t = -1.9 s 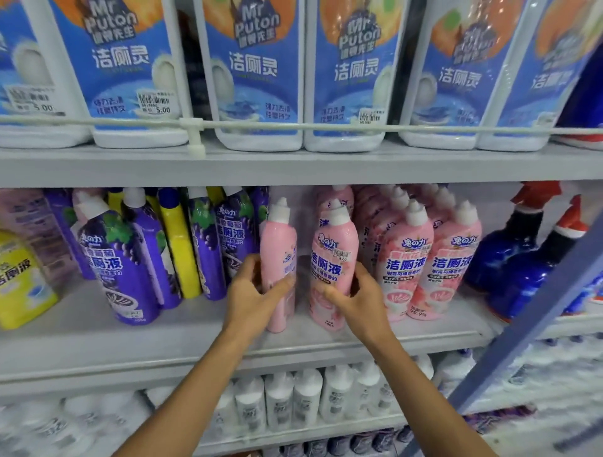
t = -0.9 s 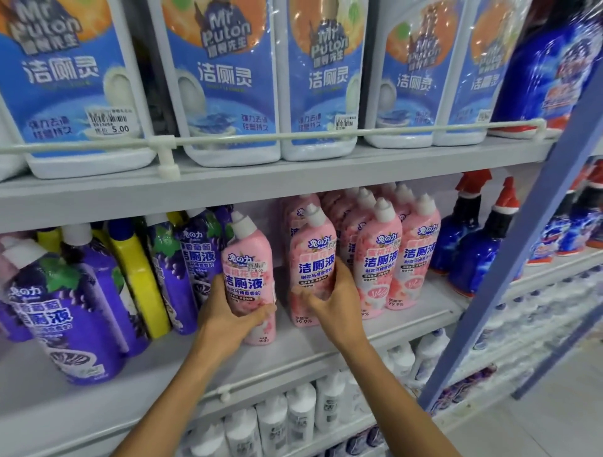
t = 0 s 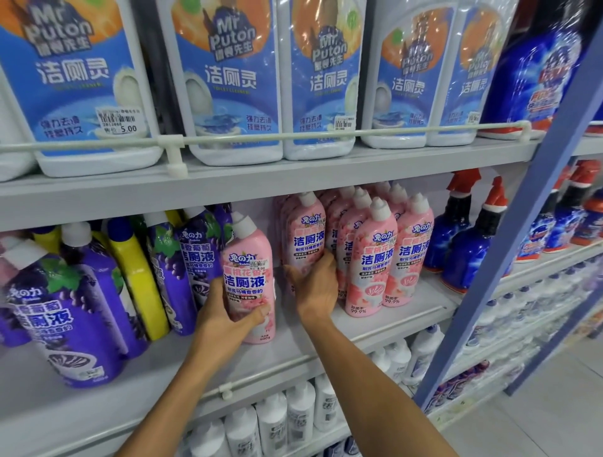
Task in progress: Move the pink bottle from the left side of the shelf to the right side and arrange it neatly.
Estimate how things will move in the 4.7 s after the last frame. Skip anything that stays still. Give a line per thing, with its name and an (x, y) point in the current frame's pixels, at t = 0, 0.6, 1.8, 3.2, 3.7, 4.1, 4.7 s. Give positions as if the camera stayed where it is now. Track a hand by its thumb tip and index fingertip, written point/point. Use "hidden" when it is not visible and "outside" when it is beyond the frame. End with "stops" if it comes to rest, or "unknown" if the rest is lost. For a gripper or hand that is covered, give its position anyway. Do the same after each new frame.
pink cleaner bottle: (250, 281) (254, 278) (320, 253) (321, 261) stops
pink cleaner bottle: (0, 262) (0, 262) (0, 262) (0, 262) (2, 294) (28, 277) outside
left hand: (266, 313)/(241, 287) (269, 308)/(249, 289) (310, 268)/(288, 257) outside outside outside outside
right hand: (285, 268)/(321, 257) (339, 254)/(327, 251) (374, 300)/(353, 289) outside outside outside/(19, 261) outside

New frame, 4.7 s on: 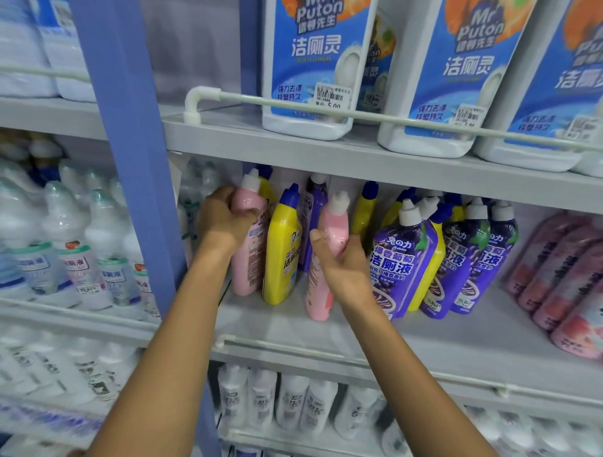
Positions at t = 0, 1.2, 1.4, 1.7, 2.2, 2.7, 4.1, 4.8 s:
pink cleaner bottle: (249, 236) (398, 278) (500, 289) (532, 305) (554, 314) (558, 311) outside outside
pink cleaner bottle: (327, 256) (478, 288) (565, 304) outside (601, 326) outside outside outside
left hand: (264, 209)/(249, 199) (423, 327)/(401, 293) (538, 338)/(497, 300) (561, 344)/(541, 319) (578, 358)/(532, 304) outside/(550, 308) outside outside
right hand: (313, 232)/(325, 240) (474, 308)/(479, 286) (567, 319)/(563, 297) outside outside outside outside outside

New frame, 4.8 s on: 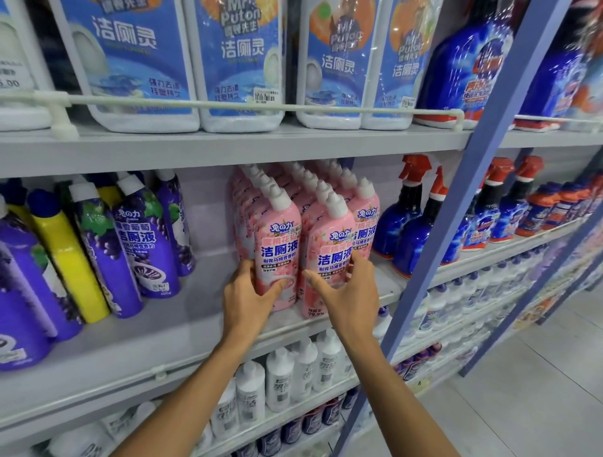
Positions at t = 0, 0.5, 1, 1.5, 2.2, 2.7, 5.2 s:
left hand: (288, 282)/(263, 269) (283, 264)/(260, 247) (281, 235)/(263, 218) (286, 208)/(280, 203) (267, 174)/(263, 175) (262, 170)/(260, 168) (241, 166)/(248, 172)
right hand: (306, 270)/(345, 253) (326, 247)/(349, 225) (341, 235)/(352, 220) (370, 195)/(366, 192) (349, 167)/(349, 183) (331, 162)/(336, 175) (329, 157)/(327, 165)

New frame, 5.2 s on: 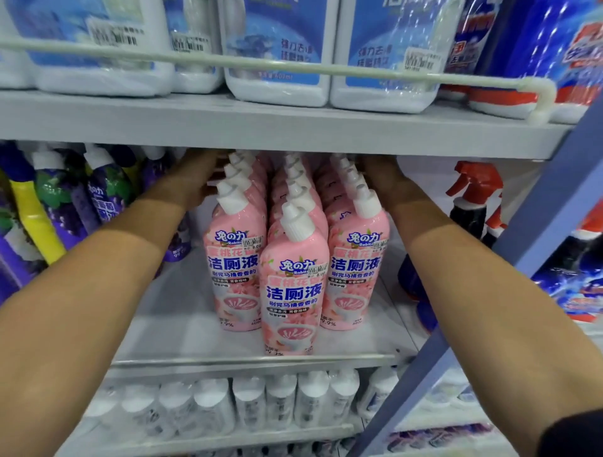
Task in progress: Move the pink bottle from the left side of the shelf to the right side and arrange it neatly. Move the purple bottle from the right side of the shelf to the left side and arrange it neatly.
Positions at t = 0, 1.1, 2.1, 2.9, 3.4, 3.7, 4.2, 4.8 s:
purple cleaner bottle: outside outside outside outside (46, 238) (69, 238) (63, 241) outside
purple cleaner bottle: (64, 203) (64, 203) (50, 227) (49, 252) (128, 252) (154, 244) (158, 247) (138, 249)
left hand: (231, 153)/(236, 161) outside outside outside (94, 239)/(82, 223) (120, 241)/(111, 216) (126, 246)/(120, 220) (6, 222)/(33, 207)
right hand: (350, 153)/(347, 164) (216, 300)/(200, 285) (24, 202)/(67, 180) (38, 243)/(64, 227) (118, 241)/(136, 229) (146, 235)/(161, 235) (145, 236)/(164, 246) (129, 241)/(153, 251)

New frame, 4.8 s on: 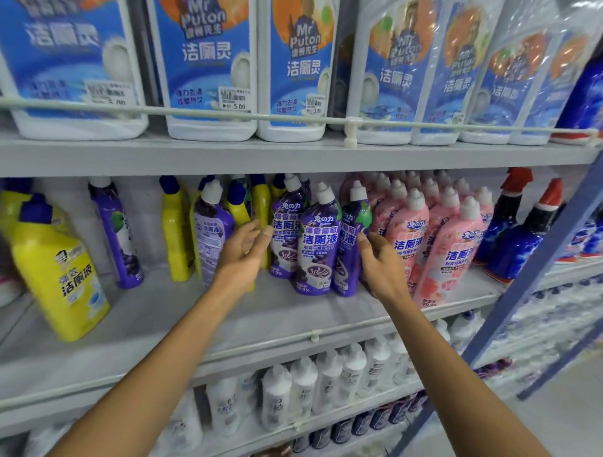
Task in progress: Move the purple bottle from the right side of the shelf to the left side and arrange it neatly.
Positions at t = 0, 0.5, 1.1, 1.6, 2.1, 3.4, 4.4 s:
purple cleaner bottle: (213, 231) (215, 248) (306, 255) (322, 250) (318, 245) stops
yellow cleaner bottle: (58, 275) (58, 275) (58, 275) (58, 275) (58, 275) (58, 275) (1, 319)
yellow cleaner bottle: (239, 215) (239, 215) (239, 215) (239, 215) (239, 215) (233, 242) (79, 271)
yellow cleaner bottle: (198, 221) (198, 221) (198, 221) (198, 221) (198, 221) (203, 237) (7, 226)
left hand: (268, 231)/(264, 221) (222, 237)/(201, 209) (309, 270)/(293, 244) (325, 268)/(307, 243) (239, 240)/(229, 235) (215, 224)/(198, 215) outside
right hand: (362, 233)/(358, 242) (352, 237)/(363, 233) (352, 236)/(363, 236) (354, 236)/(363, 239) (359, 239)/(367, 236) (230, 231)/(241, 224) (77, 255)/(92, 246)

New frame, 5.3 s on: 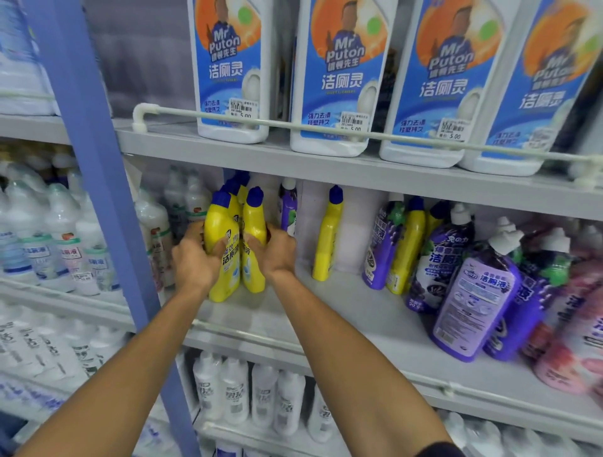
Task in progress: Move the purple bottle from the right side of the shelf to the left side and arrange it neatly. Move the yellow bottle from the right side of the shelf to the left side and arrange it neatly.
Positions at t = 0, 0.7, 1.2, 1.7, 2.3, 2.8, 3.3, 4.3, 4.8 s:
purple cleaner bottle: (287, 209) (287, 209) (285, 228) (301, 246) (385, 283) (434, 290) (452, 284) (442, 282) (442, 282)
purple cleaner bottle: (383, 243) (383, 243) (386, 245) (390, 255) (435, 295) (479, 311) (497, 305) (487, 298) (487, 298)
left hand: (228, 239)/(212, 228) (311, 199)/(296, 190) (305, 204)/(283, 200) (313, 236)/(305, 227) (400, 281)/(394, 261) (456, 284)/(447, 266) (471, 280)/(458, 270) (356, 236)/(344, 227) (319, 198)/(306, 193)
right hand: (245, 232)/(257, 234) (367, 203)/(367, 203) (379, 208)/(393, 205) (392, 227)/(403, 213) (433, 284)/(452, 280) (479, 300)/(500, 293) (502, 296)/(520, 280) (436, 278)/(475, 277) (400, 209)/(418, 210)

